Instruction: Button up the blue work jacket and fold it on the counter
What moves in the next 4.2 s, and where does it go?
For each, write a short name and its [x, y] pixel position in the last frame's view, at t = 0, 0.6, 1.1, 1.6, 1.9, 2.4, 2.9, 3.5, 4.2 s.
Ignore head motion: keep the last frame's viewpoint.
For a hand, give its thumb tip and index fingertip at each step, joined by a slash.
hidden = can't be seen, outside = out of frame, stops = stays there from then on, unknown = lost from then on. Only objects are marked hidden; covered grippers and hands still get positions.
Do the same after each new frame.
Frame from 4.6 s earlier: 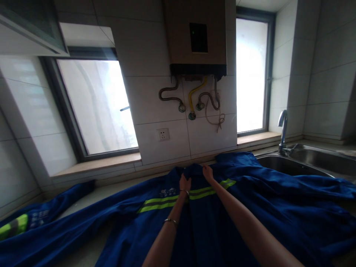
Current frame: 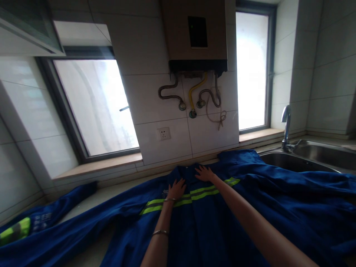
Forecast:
blue work jacket with reflective stripes: [195, 219] [195, 219] [194, 217] [195, 218] [196, 217] [196, 217] [196, 218] [197, 222] [199, 229]
left hand: [186, 186]/[186, 180] [185, 186]/[186, 181] [185, 186]/[186, 181] [186, 187]/[187, 181] [187, 186]/[187, 180] [187, 187]/[187, 180] [194, 183]/[194, 178] [193, 186]/[196, 181] [138, 222]/[145, 212]
right hand: [195, 175]/[196, 168] [191, 167]/[191, 166] [188, 168]/[190, 166] [190, 166]/[190, 164] [192, 167]/[191, 163] [196, 166]/[197, 167] [205, 163]/[206, 165] [196, 175]/[196, 171] [188, 188]/[188, 181]

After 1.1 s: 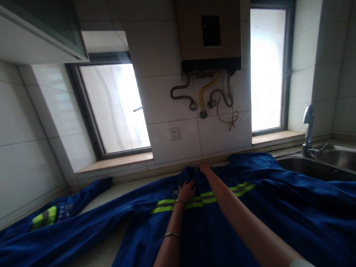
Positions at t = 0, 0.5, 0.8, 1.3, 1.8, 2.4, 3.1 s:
blue work jacket with reflective stripes: [205, 221] [205, 221] [206, 221] [206, 221] [206, 221] [208, 226] [211, 234]
left hand: [195, 188]/[196, 182] [196, 188]/[197, 182] [198, 188]/[197, 181] [198, 188]/[197, 181] [205, 185]/[204, 179] [204, 188]/[207, 183] [150, 220]/[156, 211]
right hand: [198, 169]/[200, 167] [200, 167]/[200, 165] [202, 169]/[201, 164] [206, 168]/[207, 168] [216, 165]/[217, 167] [207, 176]/[206, 173] [198, 189]/[199, 182]

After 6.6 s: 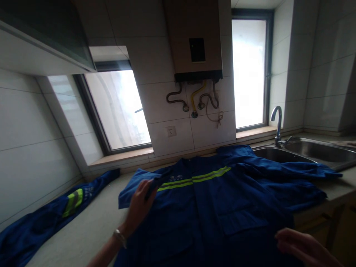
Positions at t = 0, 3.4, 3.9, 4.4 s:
blue work jacket with reflective stripes: [200, 210] hidden hidden [195, 203]

